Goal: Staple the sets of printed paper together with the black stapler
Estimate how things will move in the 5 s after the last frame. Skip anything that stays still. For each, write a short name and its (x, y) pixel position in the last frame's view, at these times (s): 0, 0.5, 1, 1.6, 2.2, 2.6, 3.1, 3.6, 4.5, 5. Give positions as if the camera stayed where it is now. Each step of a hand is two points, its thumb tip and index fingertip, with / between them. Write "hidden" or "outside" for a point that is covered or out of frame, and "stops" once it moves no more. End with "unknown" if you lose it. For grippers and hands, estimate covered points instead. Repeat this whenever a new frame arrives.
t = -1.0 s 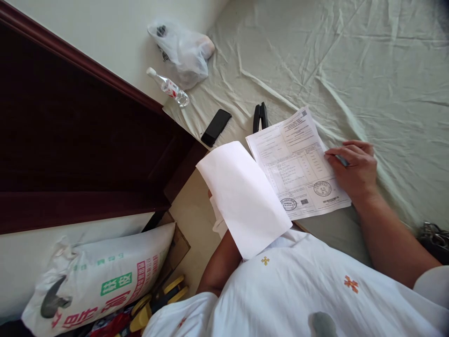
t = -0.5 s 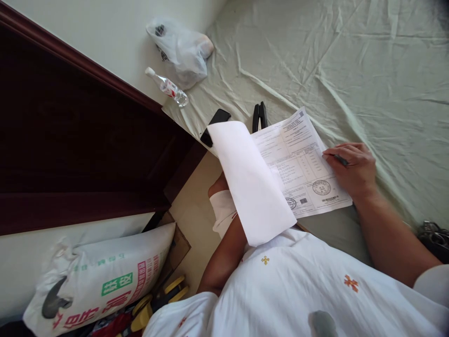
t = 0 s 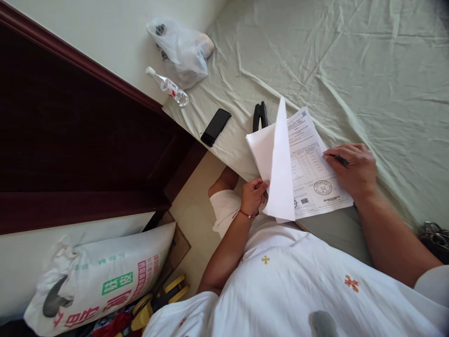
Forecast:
stack of printed paper sheets: (296, 167) (303, 168) (302, 174) (302, 156) (298, 172) (299, 175) (295, 177) (306, 172) (286, 173) (284, 179)
left hand: (271, 177)/(269, 185) (272, 180)/(268, 186) (272, 184)/(266, 192) (267, 181)/(265, 174) (263, 163)/(265, 159) (261, 166)/(252, 128) (258, 143)/(253, 132) (270, 153)/(258, 118) (252, 167)/(248, 156) (251, 171)/(247, 155)
right hand: (326, 153)/(322, 154) (331, 154)/(325, 158) (344, 146)/(337, 145) (331, 156)/(332, 140) (316, 178)/(316, 184) (319, 185)/(314, 183) (323, 164)/(320, 169) (337, 166)/(334, 165) (307, 145)/(299, 148) (313, 134)/(294, 154)

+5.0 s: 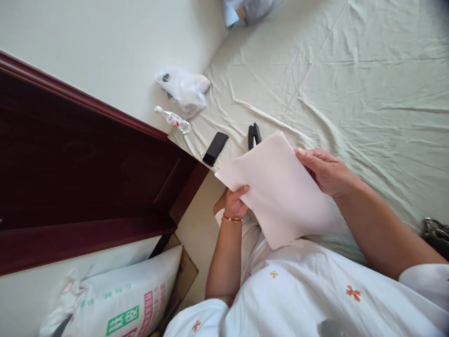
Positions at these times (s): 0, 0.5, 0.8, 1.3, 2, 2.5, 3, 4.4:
stack of printed paper sheets: (279, 191) (279, 189) (282, 185) (272, 121) (293, 171) (299, 190) (296, 194) (297, 195)
left hand: (249, 186)/(245, 172) (249, 185)/(244, 170) (252, 188)/(248, 172) (259, 177)/(251, 158) (271, 191)/(275, 190) (258, 171)/(262, 174) (259, 166)/(256, 151) (255, 159)/(254, 163)
right hand: (294, 151)/(283, 168) (305, 144)/(282, 160) (297, 167)/(297, 174) (303, 119)/(303, 118) (303, 158)/(307, 167) (308, 161)/(310, 164) (309, 163)/(309, 168) (308, 157)/(310, 169)

